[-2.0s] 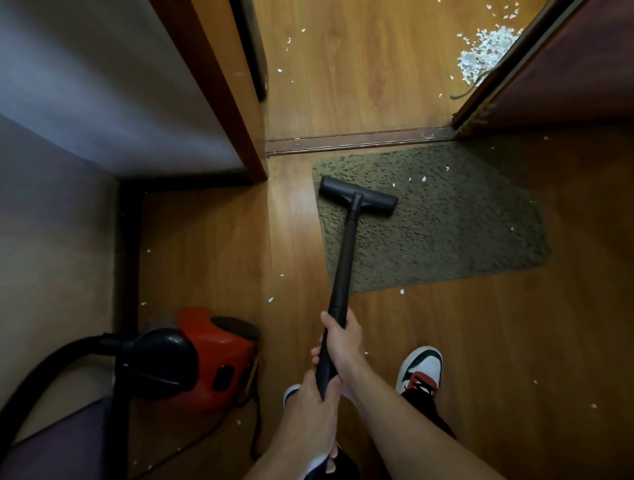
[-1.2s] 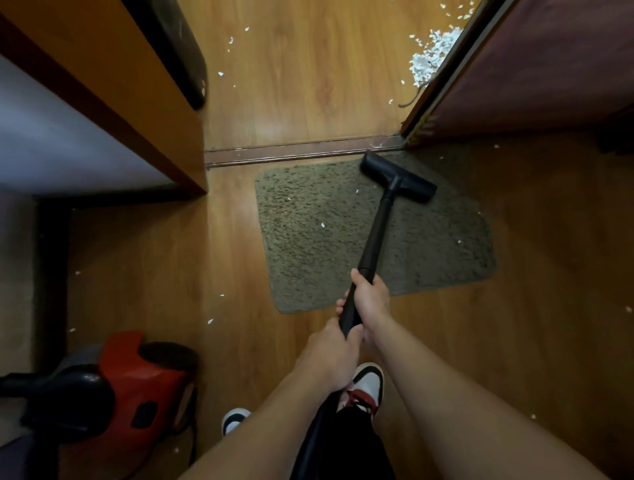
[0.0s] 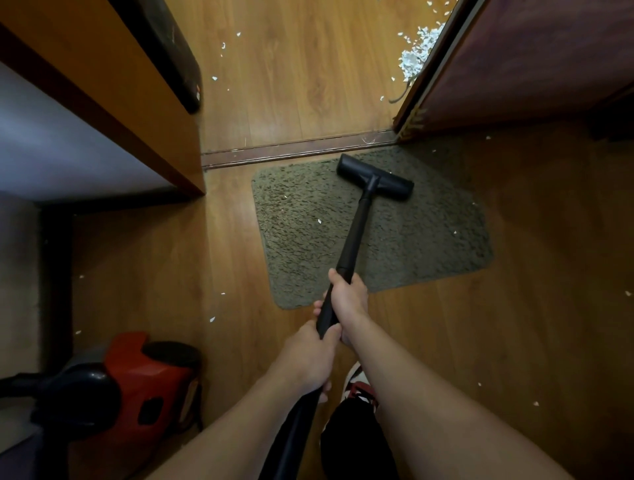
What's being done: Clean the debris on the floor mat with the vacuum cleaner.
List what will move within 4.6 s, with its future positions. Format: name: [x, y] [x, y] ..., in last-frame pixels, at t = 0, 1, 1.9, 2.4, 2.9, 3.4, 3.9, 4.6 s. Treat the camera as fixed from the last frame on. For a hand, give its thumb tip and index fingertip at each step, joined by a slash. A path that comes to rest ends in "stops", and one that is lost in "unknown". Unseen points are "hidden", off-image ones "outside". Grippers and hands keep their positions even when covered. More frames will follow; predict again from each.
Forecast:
black vacuum wand with floor nozzle: [348, 259] [363, 268] [363, 280] [279, 369] [283, 337] [255, 388] [273, 352] [267, 366]
left hand: [336, 322]/[332, 331] [351, 330]/[348, 344] [354, 343]/[355, 361] [252, 459]/[253, 453] [267, 420]/[270, 426] outside/[224, 471] [255, 438]/[257, 453] [246, 458]/[251, 468]
right hand: [332, 272]/[332, 277] [346, 279]/[346, 284] [342, 290]/[347, 291] [257, 384]/[274, 371] [269, 348]/[273, 345] [236, 409]/[249, 395] [262, 363]/[265, 360] [254, 381]/[260, 375]

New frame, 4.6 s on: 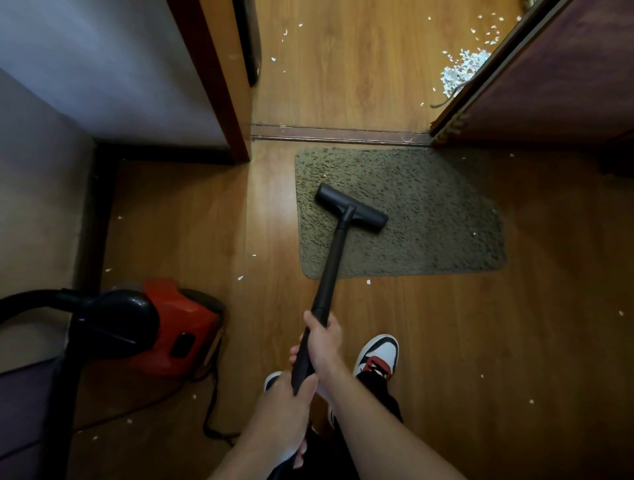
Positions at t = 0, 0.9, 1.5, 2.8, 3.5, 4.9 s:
black vacuum wand with floor nozzle: [323, 300] [321, 238] [333, 228] [496, 271] [483, 284] [492, 271]
left hand: [308, 367]/[307, 380] [319, 292]/[321, 305] [330, 275]/[330, 286] [484, 307]/[466, 315] [469, 321]/[450, 323] [479, 305]/[458, 310]
right hand: [306, 315]/[308, 313] [308, 251]/[311, 252] [318, 240]/[320, 242] [472, 275]/[468, 279] [458, 287]/[452, 292] [468, 276]/[463, 281]

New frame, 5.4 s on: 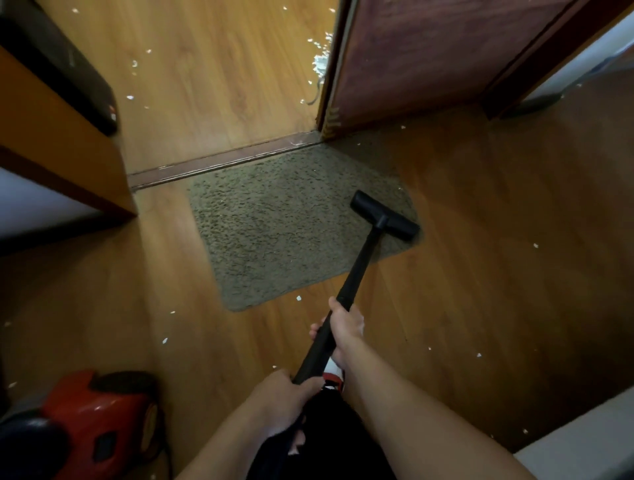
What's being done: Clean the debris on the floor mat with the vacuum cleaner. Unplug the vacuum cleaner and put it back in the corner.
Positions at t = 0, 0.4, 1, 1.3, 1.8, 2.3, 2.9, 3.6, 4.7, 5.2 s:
black vacuum wand with floor nozzle: [345, 299] [332, 297] [295, 329] [264, 354] [217, 292] [194, 282] [200, 295] [203, 292] outside outside
left hand: [323, 378]/[305, 397] [298, 374]/[284, 397] [274, 350]/[253, 373] [268, 374]/[244, 365] [204, 404]/[178, 397] [162, 411]/[124, 425] [147, 412]/[91, 448] [151, 417]/[97, 444] outside outside
right hand: [330, 300]/[332, 305] [320, 296]/[325, 297] [295, 353]/[268, 319] [269, 369]/[261, 369] [216, 309]/[219, 305] [192, 302]/[192, 289] [193, 314]/[194, 306] [197, 311]/[197, 302] outside outside

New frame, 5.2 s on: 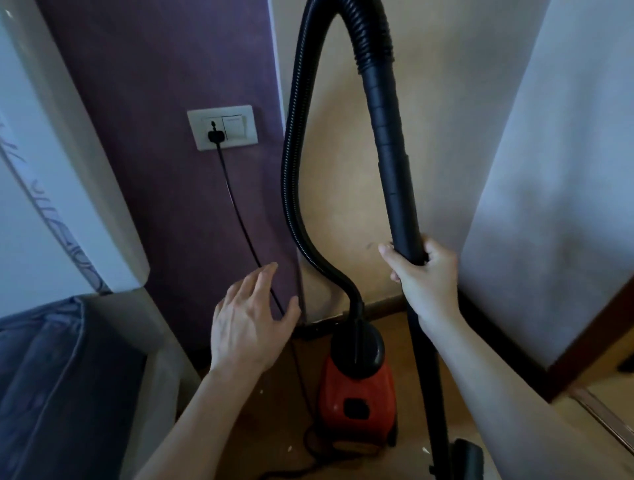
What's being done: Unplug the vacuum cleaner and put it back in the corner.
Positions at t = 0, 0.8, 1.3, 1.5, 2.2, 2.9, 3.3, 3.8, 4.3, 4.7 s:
black vacuum wand with floor nozzle: [414, 272] [368, 219] [355, 210] [359, 213] [358, 213] [395, 225] [424, 235] [433, 258] [445, 277] [444, 281]
red and black vacuum cleaner body: [358, 386] [358, 386] [358, 386] [358, 386] [358, 386] [358, 386] [358, 386] [362, 393] [359, 398] [353, 409]
black power plug with cord: [216, 136] [216, 136] [216, 136] [216, 136] [215, 137] [295, 236] [333, 309] [346, 330] hidden hidden
left hand: [295, 298]/[274, 263] [266, 185]/[235, 167] [238, 158]/[216, 161] [228, 133]/[214, 143] [217, 136]/[214, 142] [301, 236]/[292, 232] [338, 311]/[330, 308] [365, 336]/[346, 334] [366, 337]/[363, 342] [364, 349]/[364, 360]
right hand: [381, 248]/[391, 251] [346, 221]/[358, 216] [333, 211]/[342, 211] [337, 212]/[345, 210] [336, 217]/[345, 216] [370, 220]/[384, 222] [401, 231]/[408, 222] [408, 255]/[412, 237] [419, 271]/[429, 277] [417, 276]/[423, 287]

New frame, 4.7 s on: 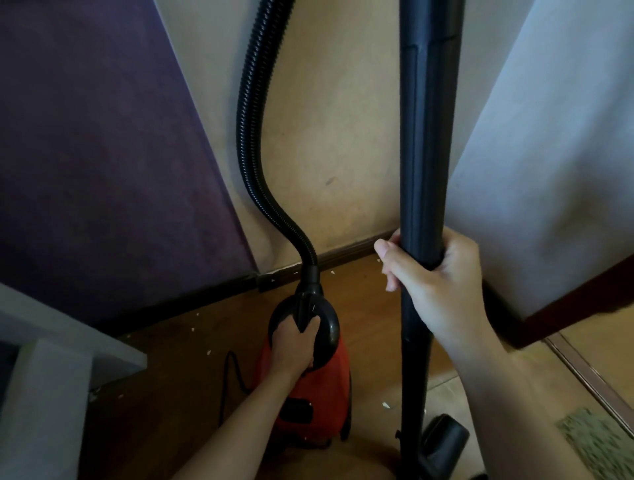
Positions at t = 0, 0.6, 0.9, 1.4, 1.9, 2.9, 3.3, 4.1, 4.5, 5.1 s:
left hand: [314, 319]/[314, 335] [358, 48]/[335, 110] unknown

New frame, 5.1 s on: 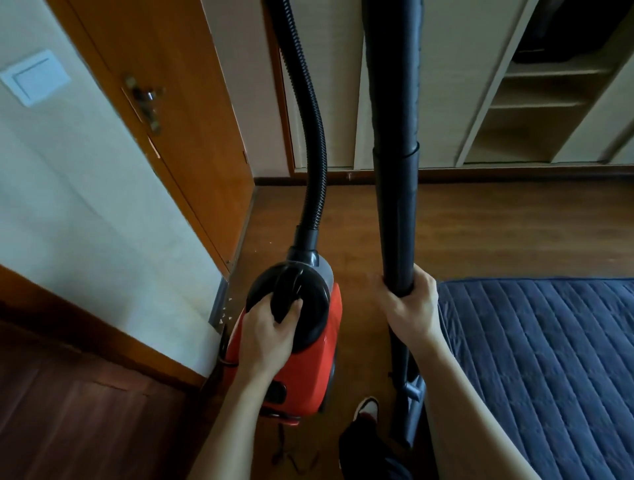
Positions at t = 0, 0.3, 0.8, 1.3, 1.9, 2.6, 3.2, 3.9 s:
black vacuum wand with floor nozzle: [398, 277] [411, 186] [409, 131] [401, 74] [467, 70] [584, 56] outside outside
red and black vacuum cleaner body: [287, 341] [325, 244] [345, 168] [346, 103] [412, 91] [522, 69] [594, 50] outside
left hand: [300, 298]/[299, 300] [331, 210]/[329, 213] [347, 145]/[346, 150] [356, 85]/[352, 97] [425, 77]/[423, 83] [537, 58]/[536, 61] [614, 41]/[609, 46] outside
right hand: [372, 277]/[393, 293] [390, 196]/[412, 197] [392, 139]/[408, 135] [386, 81]/[394, 76] [454, 76]/[463, 71] [569, 64]/[573, 50] outside outside

